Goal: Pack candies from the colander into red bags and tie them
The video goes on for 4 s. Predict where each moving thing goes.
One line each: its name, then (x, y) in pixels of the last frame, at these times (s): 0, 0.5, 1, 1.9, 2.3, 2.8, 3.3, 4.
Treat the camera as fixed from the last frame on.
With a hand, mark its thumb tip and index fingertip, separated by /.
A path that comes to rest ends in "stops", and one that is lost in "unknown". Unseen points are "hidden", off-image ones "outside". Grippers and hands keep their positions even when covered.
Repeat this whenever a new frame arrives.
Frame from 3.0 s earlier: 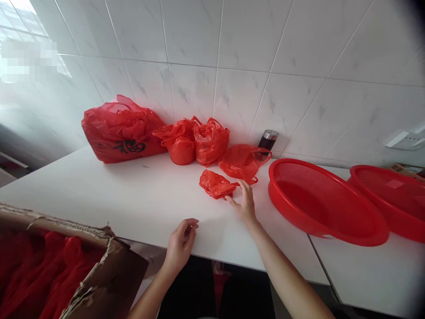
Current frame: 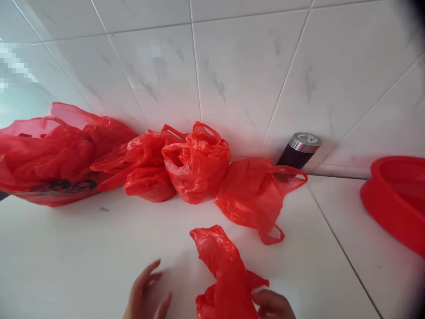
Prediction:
left hand: (171, 287)/(160, 257) outside outside outside outside outside outside outside

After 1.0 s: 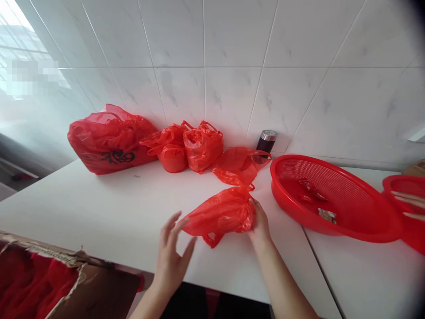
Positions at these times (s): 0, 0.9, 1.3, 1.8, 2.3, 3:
small red plastic bag: (222, 214) (220, 216) (215, 225) (214, 216) (224, 218) (220, 229)
left hand: (195, 237)/(191, 220) (215, 226)/(217, 225) (202, 214)/(201, 219) (182, 209)/(184, 213) (206, 220)/(204, 217) (183, 203)/(185, 203)
right hand: (249, 198)/(248, 200) (234, 205)/(239, 198) (247, 203)/(249, 200) (251, 212)/(252, 206) (254, 203)/(254, 198) (241, 243)/(227, 227)

